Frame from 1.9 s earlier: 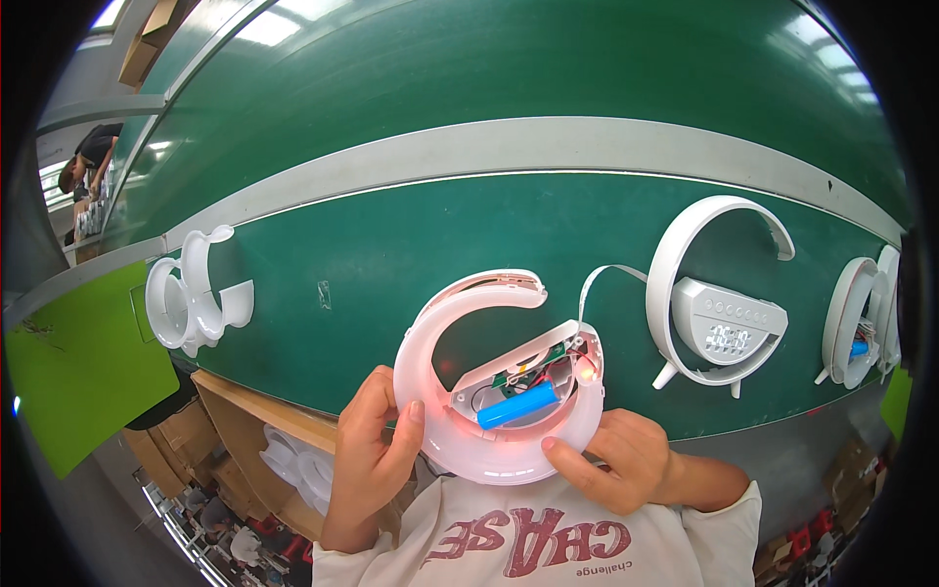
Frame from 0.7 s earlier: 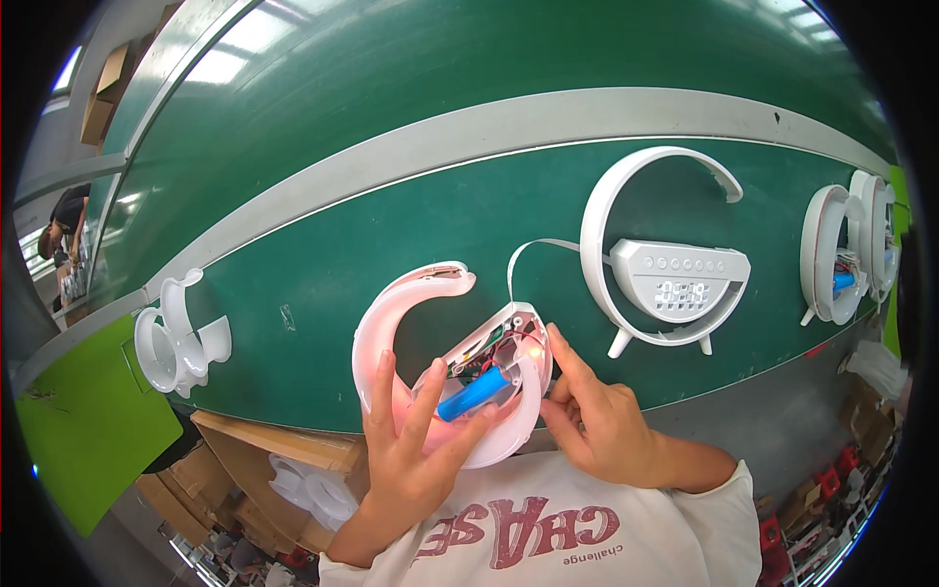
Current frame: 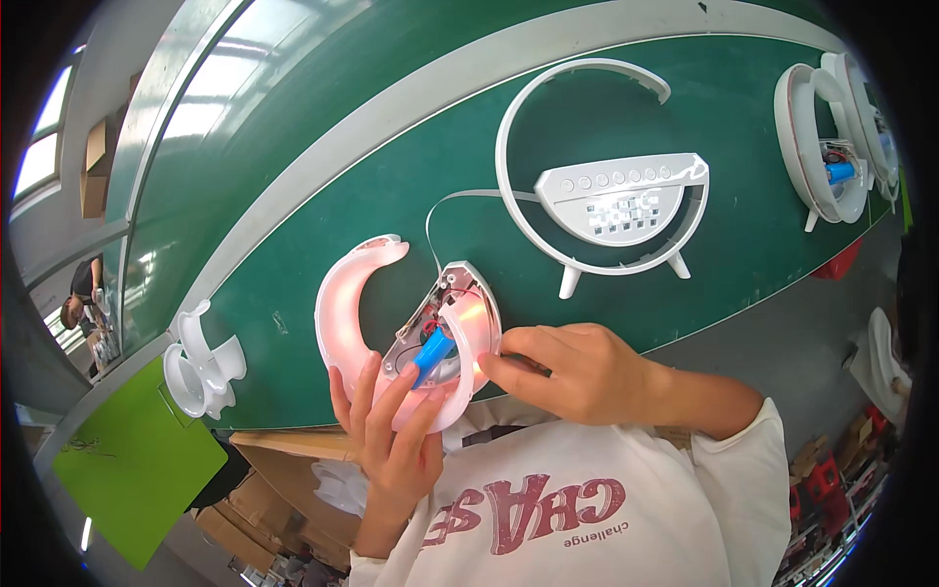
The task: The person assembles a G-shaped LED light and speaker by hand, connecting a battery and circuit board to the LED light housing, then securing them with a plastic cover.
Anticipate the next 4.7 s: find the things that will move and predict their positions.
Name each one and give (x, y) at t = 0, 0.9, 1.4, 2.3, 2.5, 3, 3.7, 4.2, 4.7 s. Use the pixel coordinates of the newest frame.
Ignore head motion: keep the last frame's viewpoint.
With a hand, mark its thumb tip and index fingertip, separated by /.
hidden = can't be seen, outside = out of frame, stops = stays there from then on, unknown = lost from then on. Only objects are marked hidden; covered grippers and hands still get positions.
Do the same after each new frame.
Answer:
left hand: (429, 408)/(438, 396) (433, 407)/(428, 383) (322, 376)/(325, 318) (330, 376)/(338, 329) (362, 372)/(345, 325) (394, 363)/(349, 319) (322, 363)/(317, 311) (321, 337)/(342, 297) (321, 337)/(341, 298)
right hand: (519, 379)/(494, 361) (521, 364)/(497, 357) (474, 399)/(505, 257) (437, 448)/(419, 405) (448, 427)/(419, 405) (476, 418)/(433, 405) (441, 468)/(428, 419) (472, 388)/(510, 290) (485, 394)/(511, 301)

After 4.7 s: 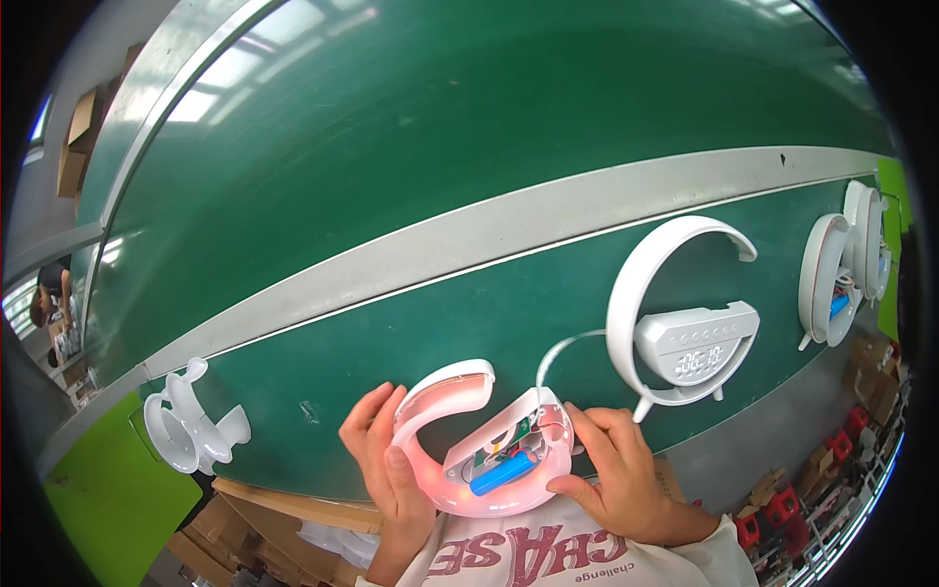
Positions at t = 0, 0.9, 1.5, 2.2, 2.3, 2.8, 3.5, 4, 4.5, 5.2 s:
G-shaped lamp housing with blue battery and glowing cover: (484, 443) (497, 489) (502, 497) (507, 501) (502, 509) (507, 506) (516, 514) (518, 512) (505, 482) (506, 481)
left hand: (390, 452)/(392, 394) (496, 467)/(473, 409) (482, 457)/(469, 415) (509, 514)/(485, 427) (492, 528)/(474, 424) (489, 501)/(471, 411) (483, 513)/(458, 416) (438, 508)/(426, 380) (461, 527)/(422, 437) (439, 516)/(426, 432)
right hand: (542, 491)/(571, 412) (566, 496)/(570, 412) (571, 499)/(571, 410) (569, 507)/(572, 415) (568, 509)/(570, 414) (568, 506)/(571, 411) (566, 506)/(552, 428) (563, 497)/(553, 425) (570, 491)/(557, 405) (547, 507)/(553, 423)

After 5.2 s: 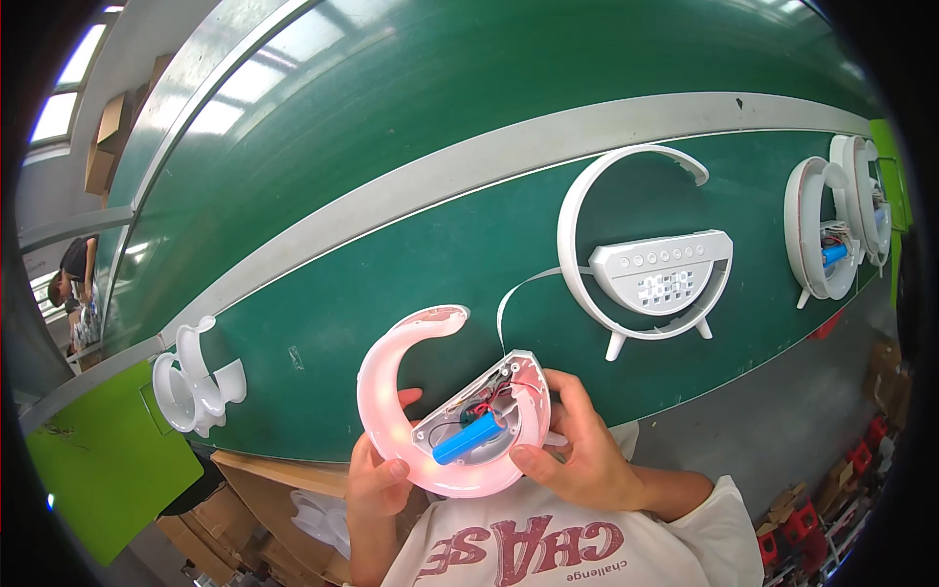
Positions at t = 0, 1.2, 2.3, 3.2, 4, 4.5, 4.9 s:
G-shaped lamp housing with blue battery and glowing cover: (455, 405) (388, 382) outside stops
white G-shaped housing with clock display: (644, 247) (626, 246) outside stops
translucent white C-shaped cover: hidden hidden hidden (210, 473) (229, 370) stops
translucent white C-shaped cover: hidden hidden hidden hidden hidden (246, 489) (237, 449)
translucent white C-shaped cover: hidden hidden hidden hidden hidden (258, 484) (261, 443)
left hand: (403, 464)/(406, 390) (374, 416)/(358, 344) (242, 462)/(225, 459) (217, 480)/(201, 473) (278, 431)/(284, 428) (258, 518)/(255, 511) (226, 470)/(225, 465)
right hand: (509, 454)/(525, 375) (636, 330)/(649, 238) (540, 198)/(502, 163) (500, 200)/(476, 193) (508, 191)/(490, 193) (471, 271)/(435, 278) (325, 395)/(273, 356)

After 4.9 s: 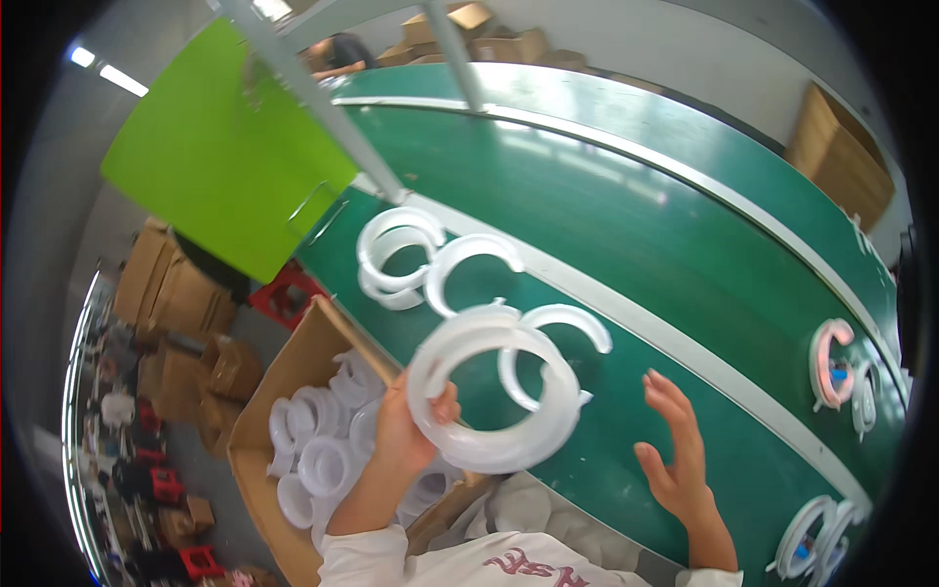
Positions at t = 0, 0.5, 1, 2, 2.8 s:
translucent white C-shaped cover: (491, 384) (649, 372) (498, 321) (503, 297) (545, 297)
translucent white C-shaped cover: (499, 399) (667, 408) (733, 412) (680, 401) (638, 423)
left hand: (415, 367)/(429, 366) (609, 360)/(617, 340) (496, 286)/(511, 300) (494, 280)/(485, 255) (628, 394)/(633, 364)
right hand: (646, 442)/(650, 396) (720, 408)/(711, 379) (775, 411)/(749, 388) (729, 395)/(712, 377) (698, 396)/(666, 378)

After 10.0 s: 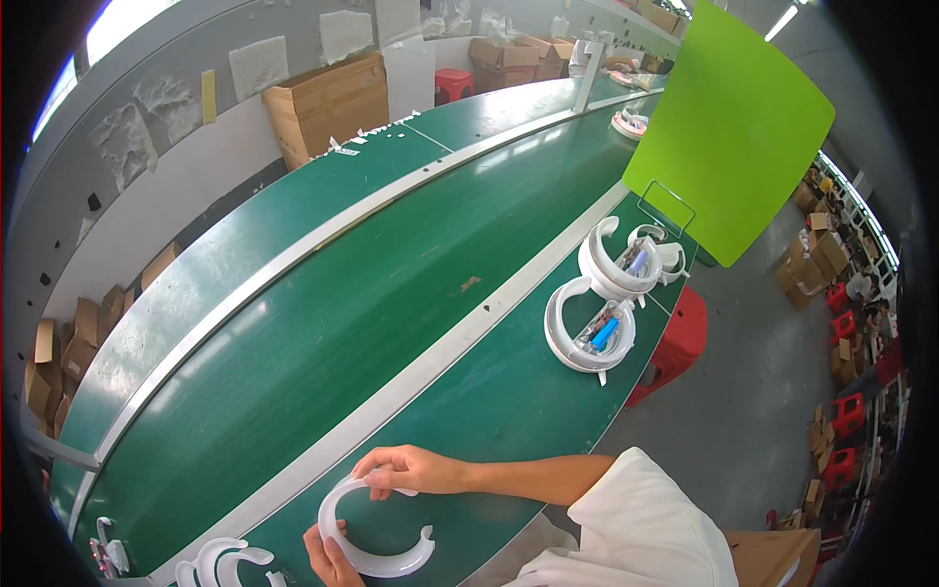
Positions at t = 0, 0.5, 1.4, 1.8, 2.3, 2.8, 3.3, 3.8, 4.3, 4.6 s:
translucent white C-shaped cover: (374, 525) (375, 526) (376, 526) (376, 526) (377, 527) (377, 524) (393, 521) (391, 521) (376, 528) outside
left hand: (328, 537)/(331, 522) (329, 537)/(330, 522) (328, 538)/(332, 523) (328, 537)/(331, 523) (329, 538)/(331, 524) (328, 536)/(331, 522) (350, 531)/(351, 520) (353, 531)/(343, 518) (338, 541)/(327, 529) outside
right hand: (368, 482)/(356, 481) (368, 482)/(356, 481) (368, 482)/(355, 480) (369, 483)/(355, 480) (368, 483)/(357, 483) (369, 482)/(357, 481) (389, 470)/(377, 474) (385, 463)/(376, 466) (387, 429)/(369, 436) (379, 434)/(371, 442)

